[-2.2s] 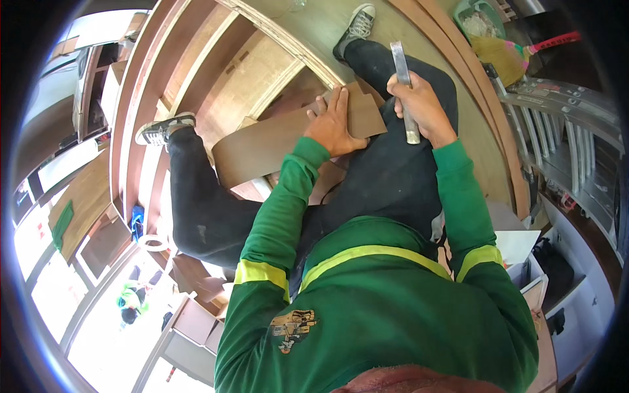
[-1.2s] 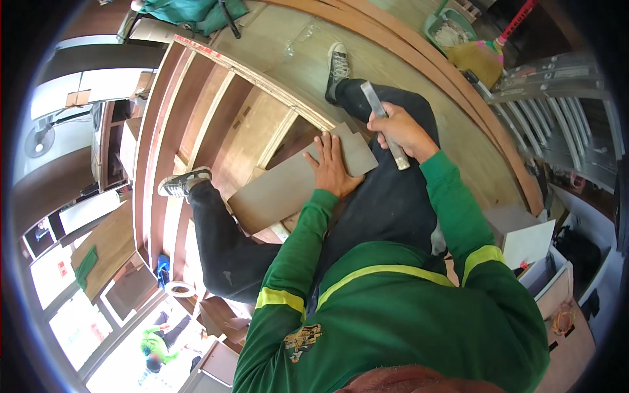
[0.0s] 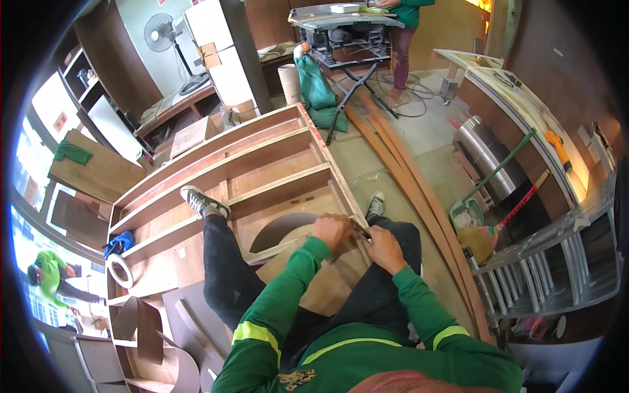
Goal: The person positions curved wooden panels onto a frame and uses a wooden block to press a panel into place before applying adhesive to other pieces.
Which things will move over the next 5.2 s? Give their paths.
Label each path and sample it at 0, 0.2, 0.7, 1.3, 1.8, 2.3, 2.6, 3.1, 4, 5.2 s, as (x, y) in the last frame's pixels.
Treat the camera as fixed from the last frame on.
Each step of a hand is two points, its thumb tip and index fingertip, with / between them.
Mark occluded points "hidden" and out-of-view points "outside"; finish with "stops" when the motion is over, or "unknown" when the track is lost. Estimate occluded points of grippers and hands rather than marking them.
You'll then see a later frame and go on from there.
curved brown laminate strip: (293, 221) (312, 221) (316, 222) (318, 221) (312, 222) (308, 209) (285, 206) (284, 238) (297, 238) (291, 253)
metal chisel with pale handle: (363, 233) (363, 223) (394, 227) (369, 189) (290, 214) stops
left hand: (354, 233)/(348, 225) (315, 229)/(307, 213) (291, 238)/(278, 223) (273, 230)/(273, 229) (269, 233)/(270, 230) (268, 222)/(272, 217) (257, 233)/(257, 227) (244, 256)/(257, 250) (262, 254)/(259, 256) (231, 273)/(250, 267)
right hand: (363, 241)/(367, 235) (360, 232)/(365, 228) (387, 237)/(389, 234) (355, 183)/(357, 187) (288, 219)/(290, 209) (351, 211)/(345, 208) (328, 184)/(317, 182) (315, 218)/(309, 218) (329, 223)/(323, 223) (325, 230)/(329, 234)

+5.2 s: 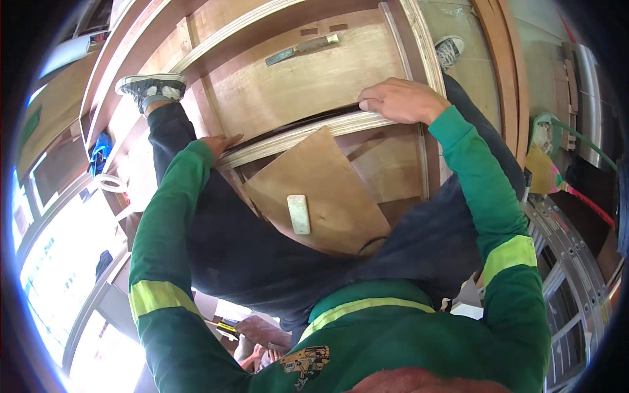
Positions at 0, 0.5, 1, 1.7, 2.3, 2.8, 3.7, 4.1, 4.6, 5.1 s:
curved brown laminate strip: (300, 122) (313, 128) (321, 134) (294, 161) (292, 164) (273, 161) (266, 152) (269, 110) (341, 55) (342, 54)
left hand: (216, 153)/(241, 134) (274, 151)/(271, 133) (376, 113)/(370, 114) (411, 124)/(391, 110) (417, 119)/(393, 112) (415, 117)/(395, 106) (412, 117)/(392, 106) (391, 91)/(379, 86) (447, 121)/(454, 93) (403, 157)/(405, 122)
right hand: (364, 103)/(368, 102) (368, 137)/(375, 111) (419, 81)/(427, 53) (446, 64)/(428, 68) (447, 62)/(427, 64) (447, 62)/(428, 66) (445, 60)/(425, 62) (443, 56)/(429, 62) (472, 94)/(458, 83) (435, 115)/(434, 107)

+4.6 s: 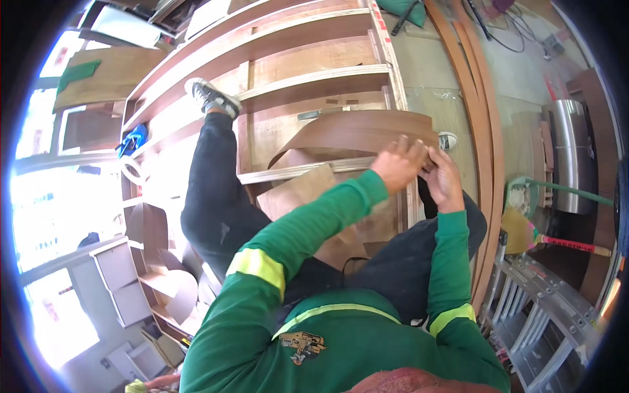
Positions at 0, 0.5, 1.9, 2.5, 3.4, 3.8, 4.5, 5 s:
curved brown laminate strip: (354, 130) (357, 133) (362, 110) stops
left hand: (416, 169)/(421, 148) (384, 201)/(387, 173) (391, 254)/(409, 234) (254, 210)/(245, 196) (283, 191)/(265, 182) (289, 194)/(272, 185) (281, 189)/(270, 179) (247, 151)/(236, 138)
right hand: (433, 147)/(425, 142) (412, 172)/(414, 168) (427, 156)/(428, 155) (453, 165)/(453, 159) (450, 173)/(452, 169) (447, 176)/(448, 172) (453, 176)/(449, 169) (490, 200)/(485, 192)

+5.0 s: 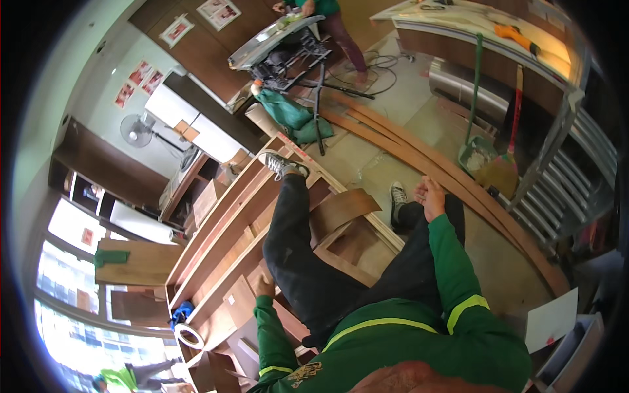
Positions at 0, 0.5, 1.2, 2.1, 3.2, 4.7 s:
left hand: (274, 278)/(263, 274) (291, 252)/(270, 241) (307, 236)/(277, 223) (306, 237)/(279, 226) (306, 237)/(281, 226) (311, 231)/(280, 225)
right hand: (426, 177)/(422, 179) (396, 191)/(394, 194) (407, 188)/(418, 177) (416, 215)/(427, 201) (419, 210)/(430, 198) (418, 206)/(429, 195)

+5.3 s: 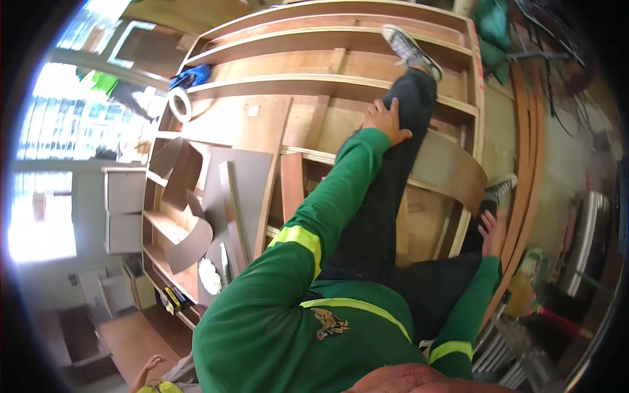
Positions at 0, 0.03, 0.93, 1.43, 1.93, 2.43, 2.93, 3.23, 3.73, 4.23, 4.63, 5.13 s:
curved brown laminate strip: (445, 167) (445, 167) (464, 191) (458, 169) (460, 172) (451, 168) (437, 179) (356, 163) (361, 167) (441, 204) stops
left hand: (408, 132)/(393, 98) (410, 131)/(399, 96) (454, 169)/(461, 152) (453, 148)/(450, 131) (427, 78)/(426, 70) (365, 124)/(363, 123) (344, 143)/(328, 136) (326, 174)/(311, 170) (311, 190)/(287, 177) (305, 211)/(280, 185) (312, 208)/(307, 187) (414, 205)/(421, 180)
right hand: (502, 214)/(497, 210) (497, 209)/(494, 206) (492, 224)/(492, 221) (487, 197)/(482, 199) (490, 212)/(485, 217) (484, 219)/(479, 222) (477, 215)/(476, 220) (472, 210)/(474, 210) (482, 207)/(484, 204) (451, 245)/(455, 238) (427, 251)/(428, 242) (486, 259)/(485, 245)

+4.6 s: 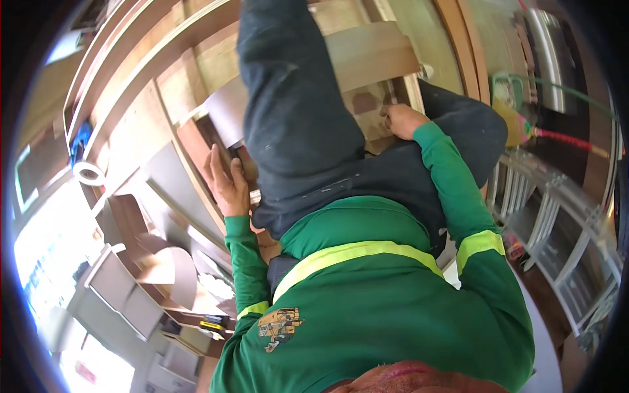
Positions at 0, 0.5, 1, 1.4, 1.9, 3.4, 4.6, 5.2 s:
left hand: (236, 159)/(215, 145) (330, 80)/(319, 50) (336, 43)/(339, 8) (334, 24)/(348, 4) (351, 23)/(357, 3) (365, 96)/(366, 68) (382, 106)/(374, 80) (262, 170)/(247, 143)
right hand: (386, 121)/(382, 113) (458, 98)/(448, 83) (474, 233)/(472, 227) (437, 239)/(436, 237) (431, 246)/(430, 244) (455, 79)/(464, 82) (384, 92)/(374, 66) (363, 84)/(350, 63)

